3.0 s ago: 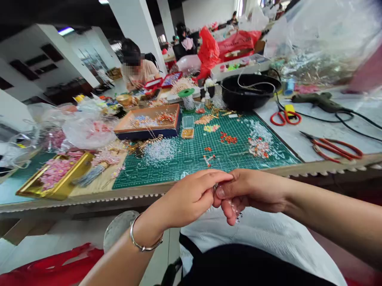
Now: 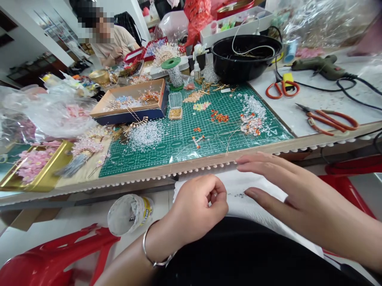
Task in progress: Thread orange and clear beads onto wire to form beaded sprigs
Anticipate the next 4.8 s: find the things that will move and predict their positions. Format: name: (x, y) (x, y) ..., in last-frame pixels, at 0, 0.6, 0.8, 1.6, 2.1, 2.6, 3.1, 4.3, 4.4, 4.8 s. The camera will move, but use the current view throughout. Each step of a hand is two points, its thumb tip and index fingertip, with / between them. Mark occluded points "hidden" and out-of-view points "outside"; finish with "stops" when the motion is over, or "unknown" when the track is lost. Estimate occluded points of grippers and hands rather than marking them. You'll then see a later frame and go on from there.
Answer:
clear-beaded thin wire: (238, 195) (230, 190) (228, 184) (233, 189) (233, 195) (221, 195) (234, 204) hidden hidden hidden
orange and clear beaded sprig: (198, 141) (198, 141) (198, 141) (196, 139) (189, 130) (230, 171) (234, 176) (240, 189) (240, 189) (244, 185)
left hand: (220, 200)/(221, 204) (231, 192)/(228, 194) (220, 182)/(222, 180) (189, 140)/(192, 146) (187, 134)/(186, 138) (235, 172)/(229, 177) (233, 175)/(235, 185) (240, 192)/(238, 200) (240, 191)/(238, 199) (241, 191)/(244, 194)
right hand: (247, 190)/(234, 178) (239, 190)/(236, 197) (241, 180)/(242, 190) (246, 178)/(250, 189) (247, 186)/(250, 196) (242, 182)/(243, 197) (242, 181)/(243, 188) (238, 192)/(239, 200) (238, 192)/(240, 201) (241, 191)/(248, 202)

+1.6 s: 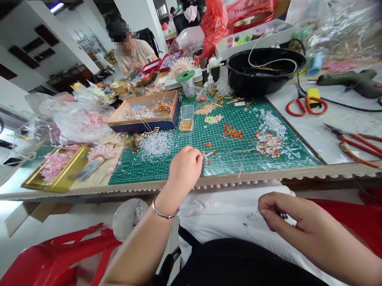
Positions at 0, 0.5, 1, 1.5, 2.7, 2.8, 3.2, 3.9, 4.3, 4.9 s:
clear-beaded thin wire: (247, 221) (246, 227) (234, 233) (250, 249) hidden hidden hidden hidden hidden (243, 222)
orange and clear beaded sprig: (207, 156) (200, 149) (245, 206) (250, 213) (258, 231) (258, 231) (263, 227) (261, 228) (266, 230) (268, 210)
left hand: (199, 157)/(202, 163) (198, 153)/(197, 156) (252, 208)/(244, 212) (249, 212)/(251, 223) (258, 237)/(256, 246) (258, 236)/(256, 245) (260, 236)/(263, 239) (256, 236)/(266, 239) (265, 238)/(263, 239) (271, 228)/(255, 223)
right hand: (263, 210)/(268, 225) (264, 220)/(268, 233) (260, 222)/(262, 241) (261, 221)/(260, 228) (255, 234)/(255, 240) (256, 234)/(257, 244) (259, 234)/(267, 246) (259, 230)/(264, 244) (262, 234)/(265, 247) (271, 214)/(274, 230)

